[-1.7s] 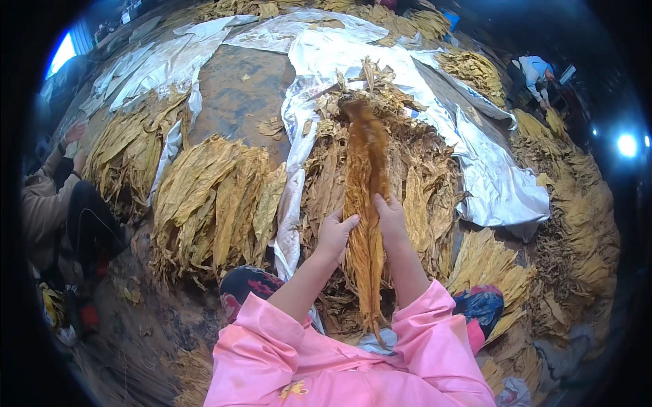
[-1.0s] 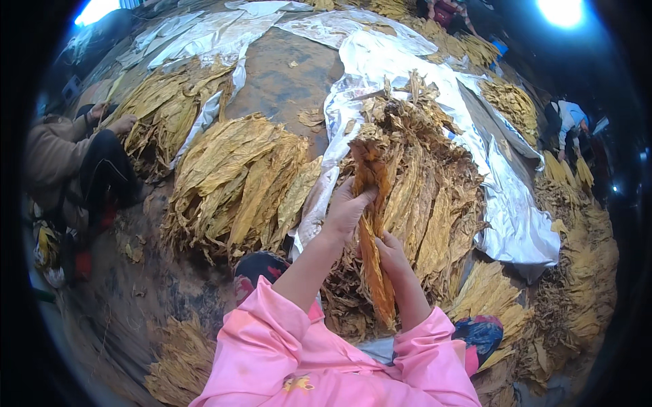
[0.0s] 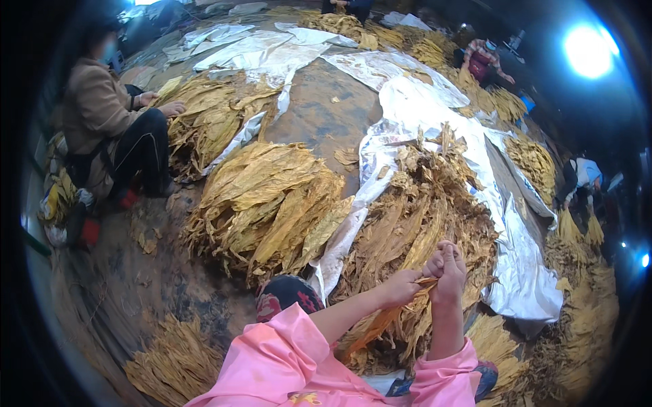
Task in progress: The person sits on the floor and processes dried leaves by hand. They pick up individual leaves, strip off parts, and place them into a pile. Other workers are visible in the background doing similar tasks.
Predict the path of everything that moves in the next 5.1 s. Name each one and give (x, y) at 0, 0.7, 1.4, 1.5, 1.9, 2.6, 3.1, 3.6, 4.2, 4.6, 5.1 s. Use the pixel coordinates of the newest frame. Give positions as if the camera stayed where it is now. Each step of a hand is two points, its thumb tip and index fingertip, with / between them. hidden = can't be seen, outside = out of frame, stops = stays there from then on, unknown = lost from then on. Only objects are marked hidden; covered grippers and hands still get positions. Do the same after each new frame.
long golden-brown dried tobacco leaf: (397, 303) (386, 306) (396, 287) (395, 288) (395, 285) (459, 271) (528, 395) (489, 394) hidden hidden hidden
broad yellow dried tobacco leaf: hidden hidden (419, 254) (419, 254) (419, 254) (419, 254) (419, 254) (419, 254) (419, 254) (419, 254) (438, 263)
left hand: (425, 285)/(429, 285) (428, 273)/(422, 278) (394, 230)/(393, 227) (405, 251)/(401, 244) (404, 251)/(404, 245) (401, 241)/(404, 244) (397, 249)/(397, 252) (401, 255)/(398, 254) (399, 240)/(403, 240) (394, 243)/(401, 242) (406, 252)/(409, 250)
right hand: (450, 245)/(442, 244) (492, 240)/(479, 236) (402, 311)/(393, 307) (404, 310)/(395, 306) (411, 316)/(404, 303) (458, 345)/(457, 330) (511, 399)/(510, 400) outside (461, 304)/(463, 302) (382, 293)/(397, 284) (429, 296)/(428, 288)

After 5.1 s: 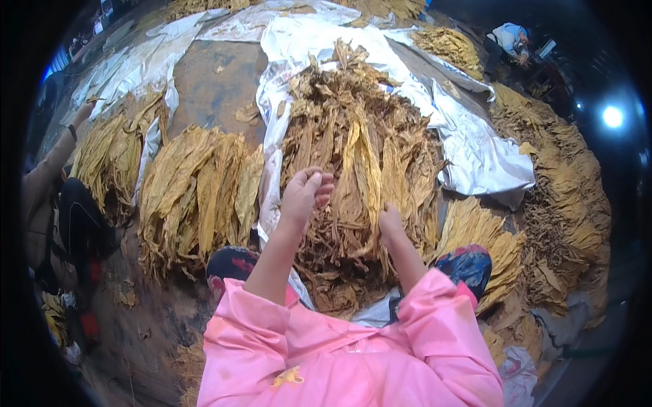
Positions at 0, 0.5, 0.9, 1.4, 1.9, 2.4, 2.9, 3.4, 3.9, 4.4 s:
broad yellow dried tobacco leaf: (369, 171) (385, 163) (342, 172) (321, 203) (362, 212) (345, 241) (361, 235) (331, 229) (334, 211) (329, 200)
left hand: (313, 173)/(318, 170) (336, 193)/(329, 187) (329, 180)/(316, 180) (321, 181)/(317, 176) (367, 231)/(357, 204) (370, 215)/(358, 206) (378, 247)/(376, 240) (328, 173)/(334, 179) (321, 178)/(307, 165) (315, 178)/(308, 161)
right hand: (374, 206)/(370, 199) (389, 218)/(388, 208) (366, 232)/(365, 218) (368, 267)/(369, 263) (386, 152)/(389, 148) (349, 172)/(348, 169) (365, 188)/(366, 192) (380, 153)/(375, 149) (344, 226)/(340, 218) (352, 243)/(347, 230)

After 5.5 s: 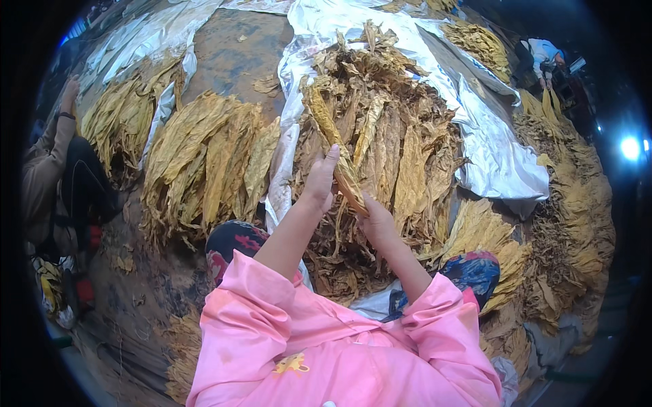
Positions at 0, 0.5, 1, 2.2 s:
broad yellow dried tobacco leaf: (336, 153) (351, 170) (364, 170) (437, 174)
narrow orange-brown dried tobacco leaf: hidden hidden (385, 160) (330, 191)
left hand: (333, 147)/(336, 145) (352, 164)/(348, 155) (363, 173)/(356, 161) (334, 155)/(337, 157)
right hand: (362, 213)/(358, 194) (360, 209)/(353, 202) (381, 182)/(376, 176) (445, 180)/(445, 167)

